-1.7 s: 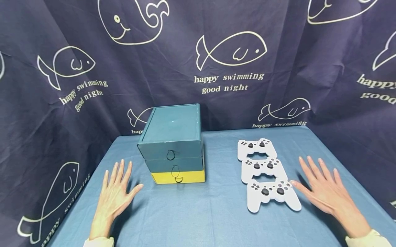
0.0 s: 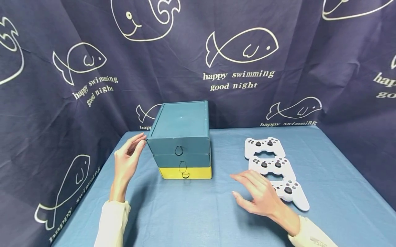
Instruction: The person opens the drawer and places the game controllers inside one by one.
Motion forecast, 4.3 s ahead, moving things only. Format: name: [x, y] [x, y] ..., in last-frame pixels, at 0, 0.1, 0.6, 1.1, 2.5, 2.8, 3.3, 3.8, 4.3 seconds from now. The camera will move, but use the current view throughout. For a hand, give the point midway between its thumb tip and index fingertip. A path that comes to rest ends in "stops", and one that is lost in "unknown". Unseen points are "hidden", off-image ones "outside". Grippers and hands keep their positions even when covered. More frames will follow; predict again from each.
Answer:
right hand: [237, 184] [235, 185] [227, 184] [209, 175] [179, 156] [177, 154] [178, 154] [177, 157] [176, 161]

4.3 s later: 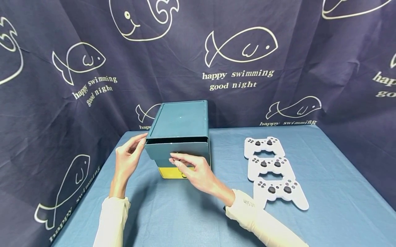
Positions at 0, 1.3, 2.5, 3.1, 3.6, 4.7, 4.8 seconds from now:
teal drawer with ring pull: [176, 150] [174, 163] [172, 173] [171, 178] stops
right hand: [176, 160] [173, 177] [171, 189] [170, 195] [170, 198] [177, 205] [180, 207]

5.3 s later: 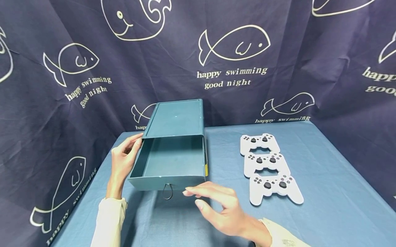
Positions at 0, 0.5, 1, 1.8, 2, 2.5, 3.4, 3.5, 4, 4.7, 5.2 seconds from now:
right hand: [194, 196] [219, 175] [232, 153] [256, 138] [264, 135] [276, 136] [285, 135] [285, 136] [282, 137] [278, 138] [277, 139]

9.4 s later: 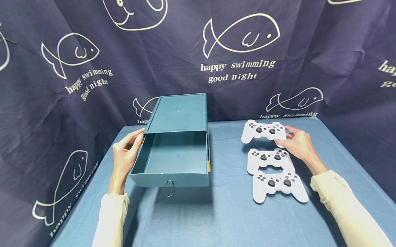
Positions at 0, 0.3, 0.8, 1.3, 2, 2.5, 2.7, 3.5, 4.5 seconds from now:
white game controller: [265, 131] [263, 131] [258, 133] [253, 134] [242, 133] [232, 132] [229, 132] [205, 136] [188, 141]
right hand: [284, 133] [282, 133] [277, 136] [273, 136] [264, 134] [255, 133] [251, 133] [229, 137] [213, 140]

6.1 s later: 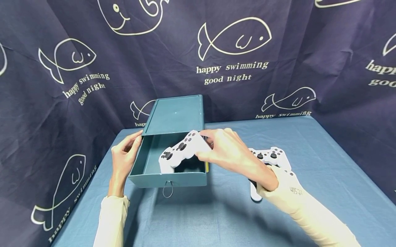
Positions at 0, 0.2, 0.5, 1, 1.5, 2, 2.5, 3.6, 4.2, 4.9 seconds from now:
white game controller: [181, 148] [181, 148] [178, 148] [173, 150] [174, 156] stops
right hand: [201, 147] [200, 147] [198, 148] [197, 154] [201, 154] [187, 153] [183, 177] [172, 197] [167, 196] [167, 193]

